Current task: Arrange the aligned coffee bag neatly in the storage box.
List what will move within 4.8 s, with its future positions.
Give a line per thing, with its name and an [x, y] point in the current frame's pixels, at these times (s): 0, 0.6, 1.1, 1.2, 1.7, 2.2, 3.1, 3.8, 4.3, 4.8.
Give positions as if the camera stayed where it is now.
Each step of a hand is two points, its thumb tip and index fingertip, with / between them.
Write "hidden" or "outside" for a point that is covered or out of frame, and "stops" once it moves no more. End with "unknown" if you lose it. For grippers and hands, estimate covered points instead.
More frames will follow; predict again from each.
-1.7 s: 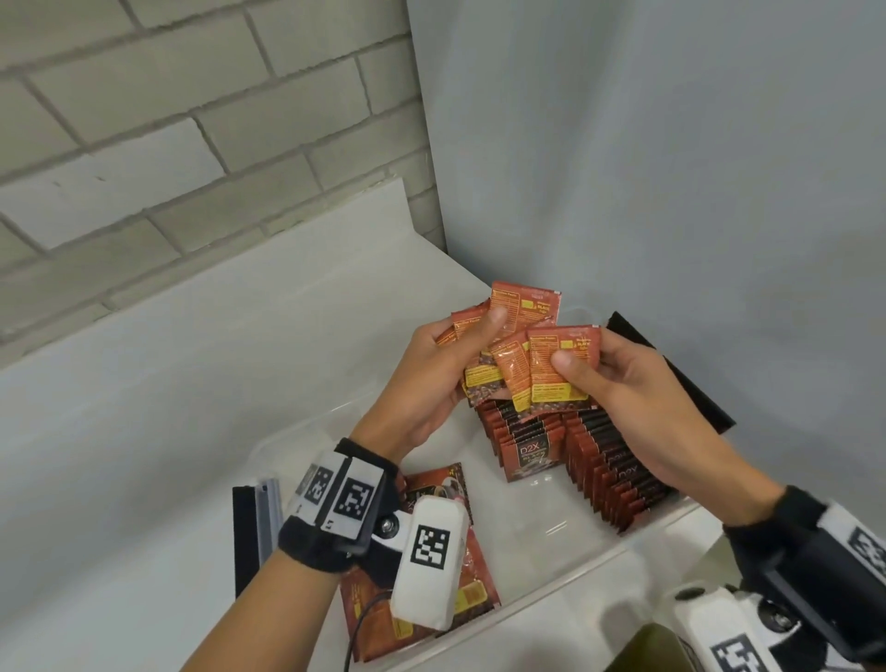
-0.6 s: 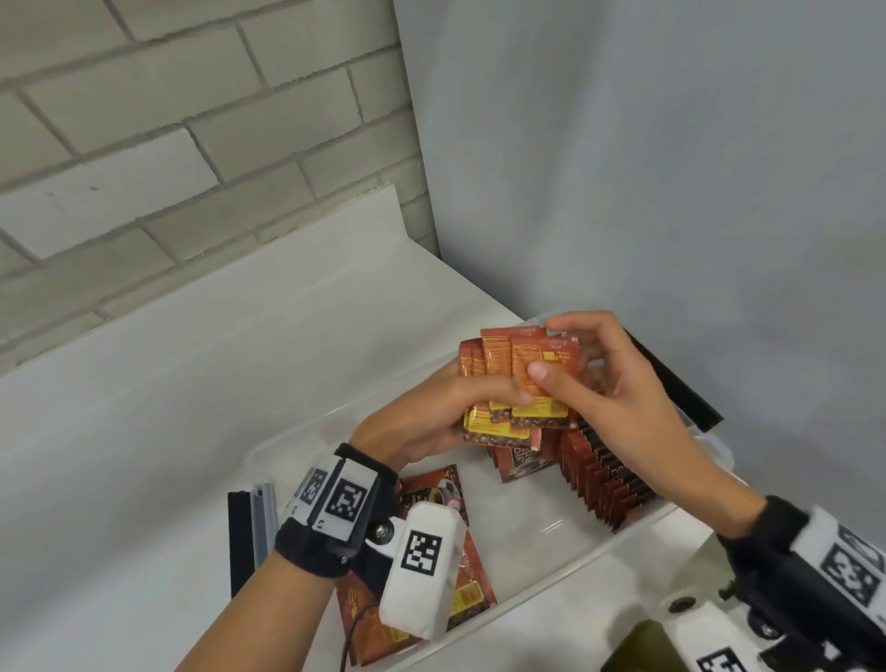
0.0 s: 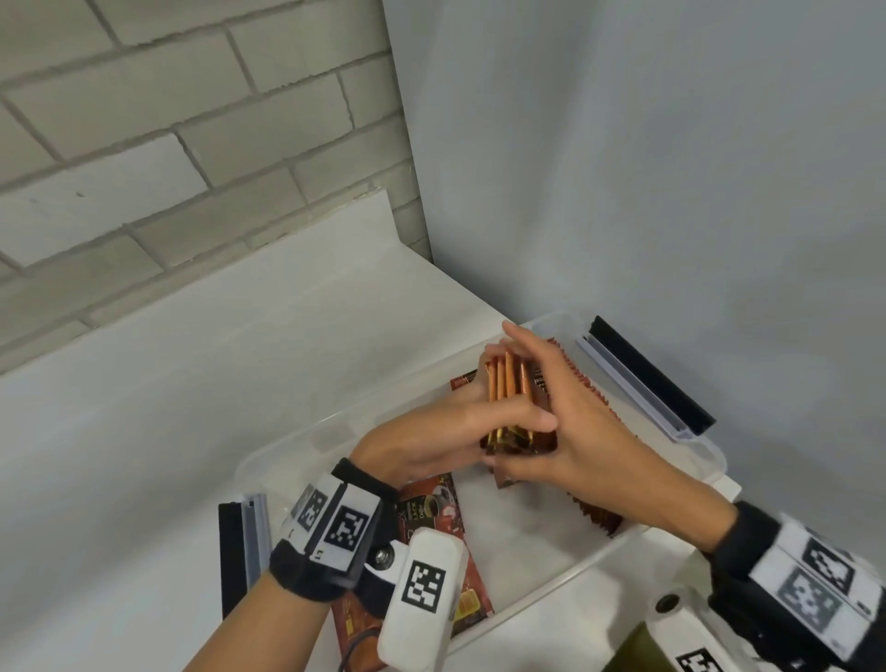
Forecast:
bunch of red-orange coffee sachets: [514, 399] [509, 405] [514, 396] [515, 394] [498, 369] [473, 362] [442, 338] [443, 332] [446, 336] [459, 346]
red-orange coffee sachet: hidden hidden hidden hidden hidden [535, 349] [519, 337] [513, 467] [518, 477] [524, 477]
left hand: [552, 421]/[559, 394] [530, 334]/[529, 322] [558, 397]/[556, 381] [556, 396]/[558, 387] [512, 366]/[531, 326] [488, 313]/[512, 322] [477, 308]/[484, 277] [448, 294]/[461, 283] [455, 311]/[463, 284] [490, 335]/[485, 283]
right hand: [481, 467]/[499, 324] [481, 463]/[494, 345] [485, 450]/[495, 340] [485, 447]/[496, 338] [541, 363]/[557, 297] [563, 348]/[571, 327] [550, 363]/[548, 357] [511, 445]/[512, 446] [512, 443]/[513, 442] [514, 385]/[514, 375]

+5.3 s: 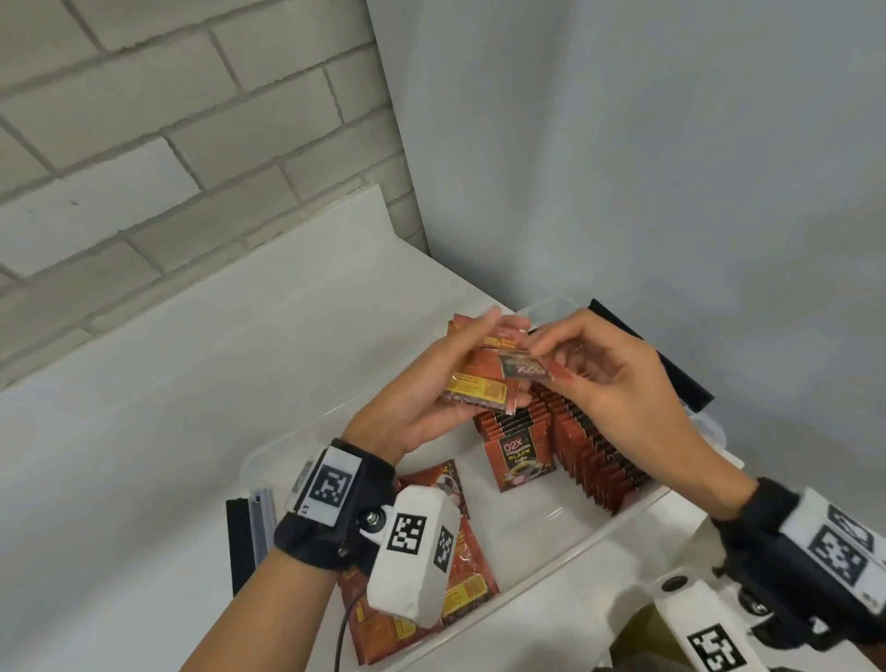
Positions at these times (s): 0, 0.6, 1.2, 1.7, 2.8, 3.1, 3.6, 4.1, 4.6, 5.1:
bunch of red-orange coffee sachets: [480, 370] [447, 337] [444, 334] [454, 337] [476, 344] [488, 356] [497, 378] [474, 351] [463, 330] [464, 337]
red-orange coffee sachet: [523, 363] [502, 344] [505, 336] [511, 436] [522, 460] [530, 462] stops
red-orange coffee sachet: hidden hidden hidden hidden hidden [516, 365] [546, 362] [534, 361] [534, 347] [515, 422]
left hand: [500, 307]/[530, 326] [491, 325]/[493, 284] [502, 345]/[494, 279] [470, 300]/[481, 284] [497, 323]/[501, 286] [523, 348]/[526, 302] [517, 322]/[546, 336] [519, 339]/[526, 304] [514, 337]/[507, 277] [470, 292]/[491, 279]
right hand: [529, 367]/[529, 353] [534, 350]/[527, 339] [532, 359]/[534, 346] [534, 421]/[523, 413] [529, 441]/[522, 414] [542, 395]/[536, 373] [573, 363]/[567, 350] [580, 335]/[562, 325] [554, 390]/[551, 386] [542, 404]/[532, 396]

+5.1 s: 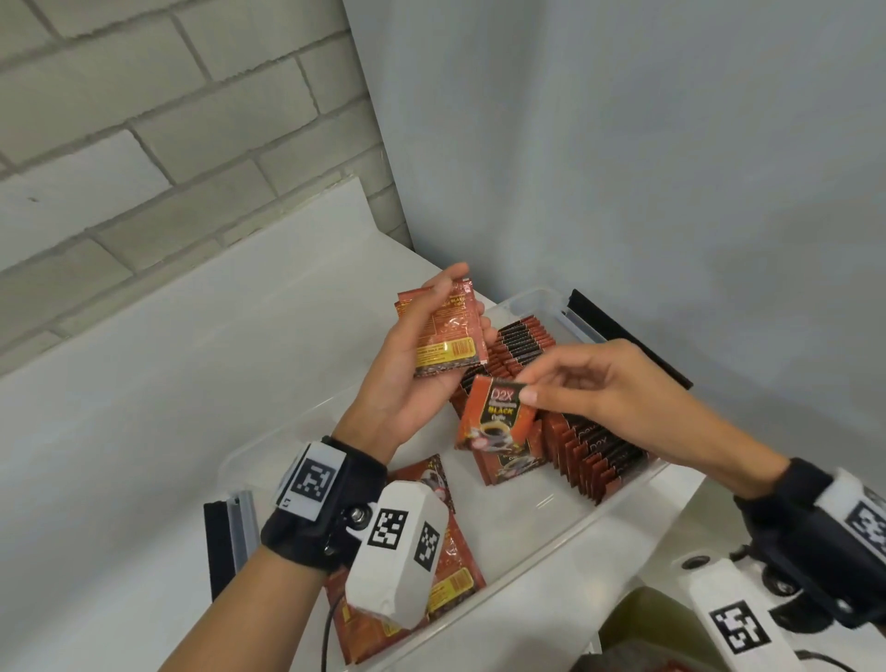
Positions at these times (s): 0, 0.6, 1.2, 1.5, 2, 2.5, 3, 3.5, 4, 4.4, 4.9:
bunch of red-orange coffee sachets: [444, 330] [445, 330] [459, 335] [473, 345] [483, 368] [452, 325] [437, 322] [446, 325] [449, 327] [451, 328] [511, 350]
red-orange coffee sachet: [496, 414] [515, 454] [518, 455] [518, 455] [518, 455] [518, 455] [518, 455] hidden hidden hidden hidden
red-orange coffee sachet: hidden hidden hidden [493, 352] [515, 360] [518, 338] [511, 349] [510, 454] [519, 463] stops
left hand: [449, 284]/[470, 271] [454, 297]/[471, 272] [484, 322]/[487, 275] [508, 340]/[509, 292] [513, 336]/[533, 329] [490, 317]/[496, 283] [470, 305]/[481, 273] [462, 303]/[475, 276] [467, 312]/[480, 286] [470, 318]/[469, 306] [507, 315]/[537, 314]
right hand: [524, 396]/[514, 388] [524, 447]/[520, 445] [516, 400]/[519, 378] [525, 385]/[524, 371] [550, 352]/[542, 345] [550, 342]/[536, 347] [540, 365]/[541, 362] [518, 445]/[510, 440] [523, 456]/[511, 449] [514, 458]/[501, 430] [531, 371]/[536, 361]

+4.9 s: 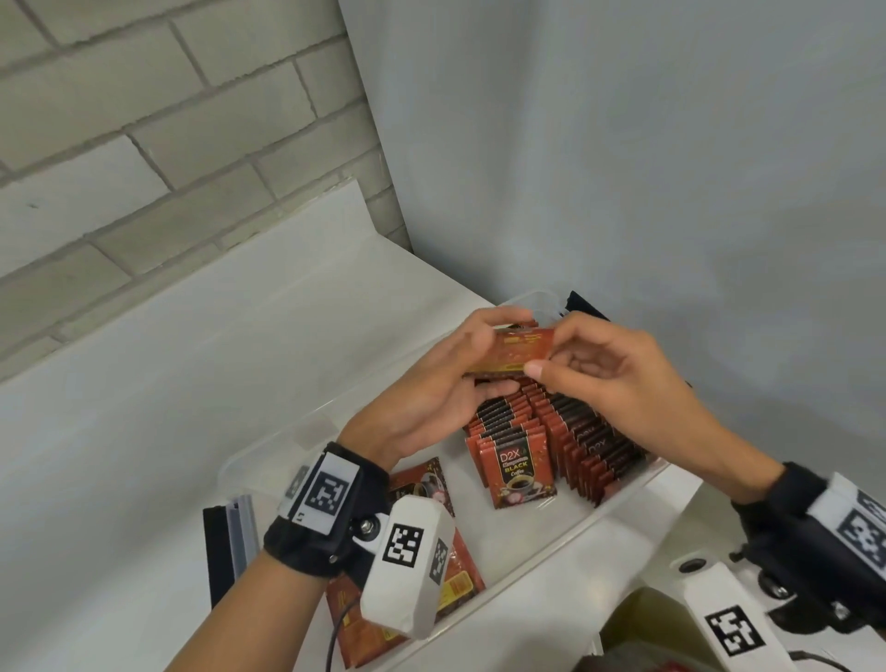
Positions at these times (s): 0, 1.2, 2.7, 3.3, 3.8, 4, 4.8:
bunch of red-orange coffee sachets: [508, 353] [518, 470] hidden hidden hidden hidden hidden
bunch of red-orange coffee sachets: [403, 579] [403, 579] [403, 579] [386, 575] [376, 591] [375, 595] [408, 454]
left hand: [503, 319]/[535, 317] [418, 358]/[436, 403] [463, 387]/[468, 424] [369, 568]/[393, 487] [360, 601]/[385, 527] [355, 598]/[379, 528] [409, 398]/[409, 375]
right hand: [529, 374]/[534, 365] [524, 469]/[516, 460] [469, 504]/[484, 479] [417, 566]/[398, 486] [387, 618]/[388, 540] [360, 624]/[366, 543] [419, 401]/[414, 417]

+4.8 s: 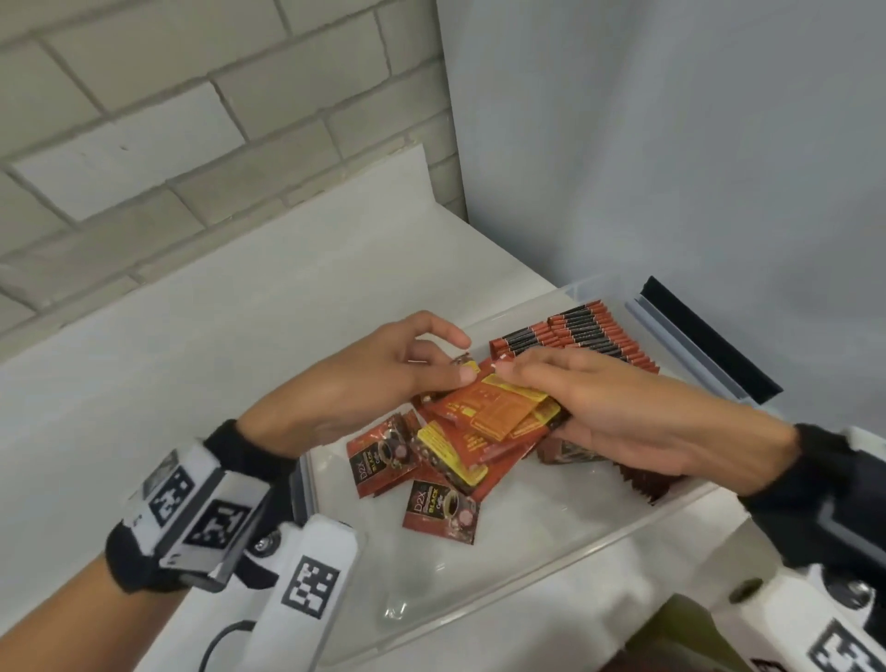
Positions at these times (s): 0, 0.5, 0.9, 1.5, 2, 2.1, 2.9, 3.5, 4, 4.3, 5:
bunch of red-orange coffee sachets: [487, 423] [576, 255] [587, 249] [569, 275] [573, 280] [574, 280] [571, 300] [560, 295] [568, 279] [595, 290] [571, 298]
left hand: [476, 369]/[476, 346] [580, 289]/[554, 256] [577, 244]/[613, 229] [567, 293]/[575, 256] [559, 294]/[562, 245] [563, 296]/[564, 246] [562, 304]/[562, 276] [514, 255]/[546, 256] [517, 254]/[547, 257] [580, 299]/[585, 304] [590, 283]/[589, 274]
right hand: [489, 372]/[479, 388] [605, 257]/[600, 220] [593, 255]/[583, 218] [607, 258]/[617, 225] [630, 259]/[619, 229] [632, 255]/[625, 222] [619, 305]/[599, 253] [578, 299]/[582, 296] [606, 271]/[606, 262] [597, 274]/[592, 243] [581, 281]/[559, 269]

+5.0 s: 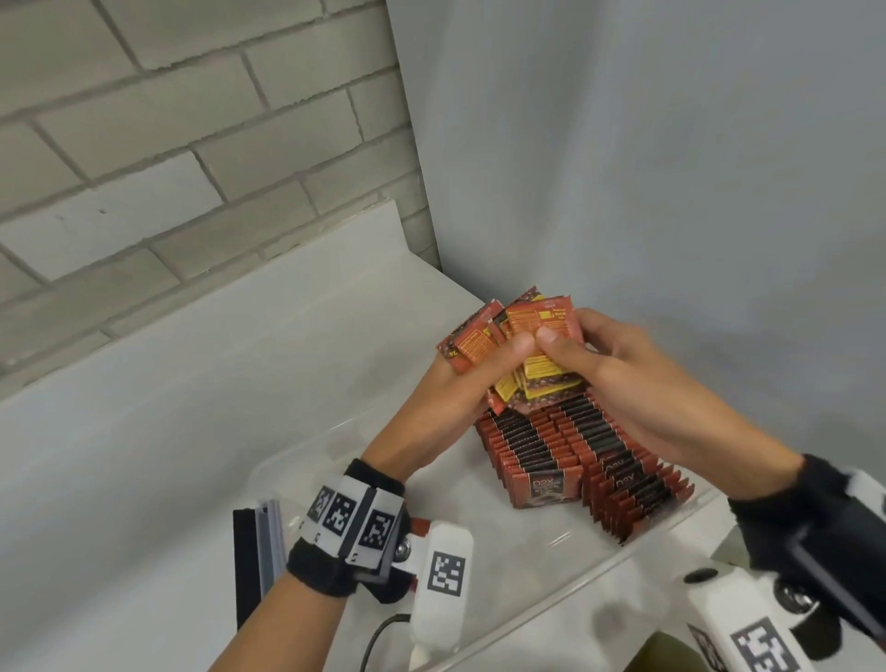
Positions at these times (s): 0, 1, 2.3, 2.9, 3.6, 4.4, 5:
bunch of red-orange coffee sachets: [519, 352] [522, 400] [530, 399] [511, 364] [463, 332] [468, 331] [474, 333]
red-orange coffee sachet: hidden hidden hidden [531, 368] [516, 353] [545, 478] [551, 492]
left hand: [541, 335]/[543, 324] [550, 403]/[570, 376] [577, 393]/[572, 396] [528, 361]/[526, 302] [501, 344]/[495, 296] [478, 313]/[488, 299] [481, 319]/[488, 293]
right hand: [535, 332]/[516, 320] [502, 458]/[469, 373] [501, 451]/[507, 357] [560, 339]/[549, 311] [564, 337]/[541, 316] [558, 477]/[561, 473] [553, 487]/[560, 475]

